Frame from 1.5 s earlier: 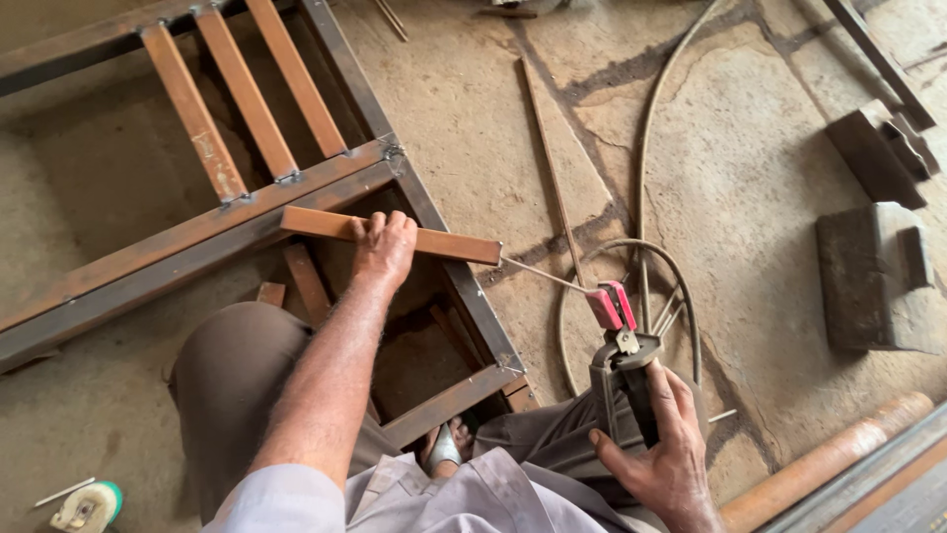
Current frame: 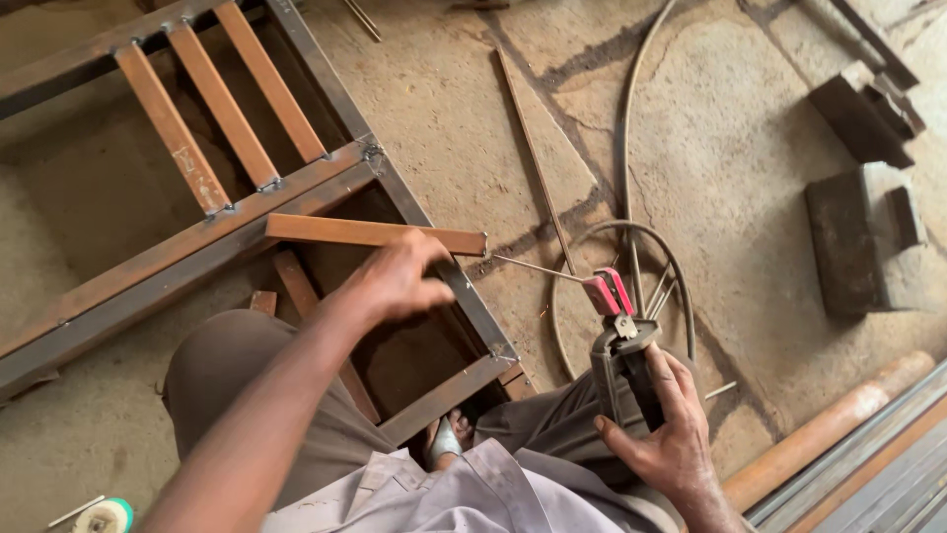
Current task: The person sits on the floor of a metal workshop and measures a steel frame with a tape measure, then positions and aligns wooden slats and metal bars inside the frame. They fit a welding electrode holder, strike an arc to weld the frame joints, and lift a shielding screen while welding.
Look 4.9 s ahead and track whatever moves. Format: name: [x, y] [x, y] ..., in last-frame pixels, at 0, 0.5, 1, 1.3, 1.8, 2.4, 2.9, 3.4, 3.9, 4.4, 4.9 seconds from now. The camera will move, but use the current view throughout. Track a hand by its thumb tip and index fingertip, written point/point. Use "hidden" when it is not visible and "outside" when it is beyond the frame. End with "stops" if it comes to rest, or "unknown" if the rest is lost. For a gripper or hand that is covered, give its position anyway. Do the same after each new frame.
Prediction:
dark welding glass screen: hidden hidden hidden [483, 442] [523, 427] [521, 421] [407, 341] [412, 336] [501, 385] [528, 406] [523, 403]
left hand: [451, 297]/[447, 256] outside outside [400, 431]/[430, 413] [458, 413]/[477, 403] [460, 410]/[480, 389] [340, 368]/[358, 338] [357, 369]/[375, 349] [436, 396]/[451, 375] [468, 410]/[479, 391] [467, 417]/[478, 379]

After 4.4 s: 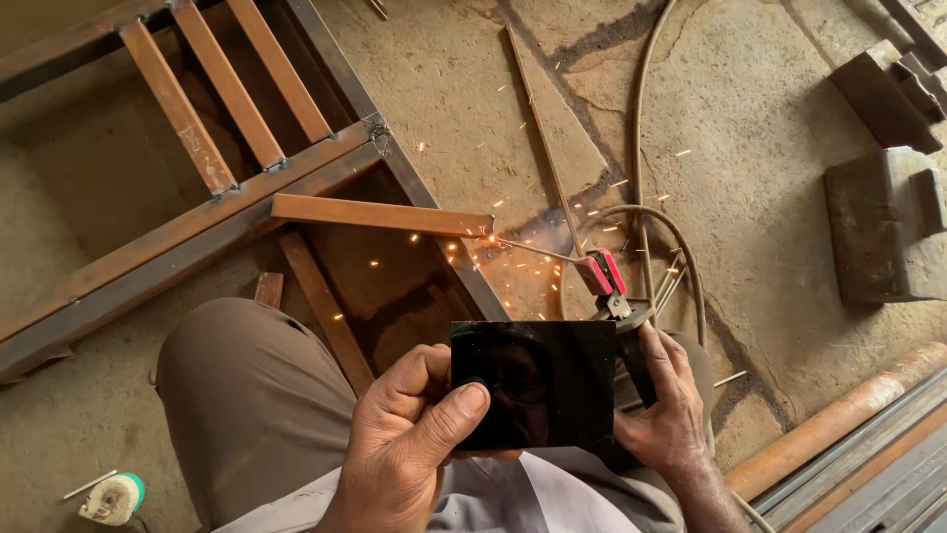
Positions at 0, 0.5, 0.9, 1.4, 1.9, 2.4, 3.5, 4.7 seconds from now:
rusty brown square metal bar: [383, 216] [383, 216] [383, 216] [383, 216] [383, 216] [383, 216] [388, 239] [403, 270]
electrode holder with red jaws: [624, 330] [628, 329] [631, 328] [688, 347] [684, 349] [688, 349] [695, 342] [696, 339]
left hand: [472, 388]/[483, 370] [471, 395]/[483, 357] [448, 390]/[445, 355] [322, 520]/[346, 443] unknown
right hand: [616, 399]/[646, 319] [610, 394]/[649, 316] [607, 398]/[656, 320] [666, 391]/[707, 325] [672, 380]/[702, 320] [676, 380]/[707, 319] [690, 368]/[714, 314] [691, 365]/[715, 312]

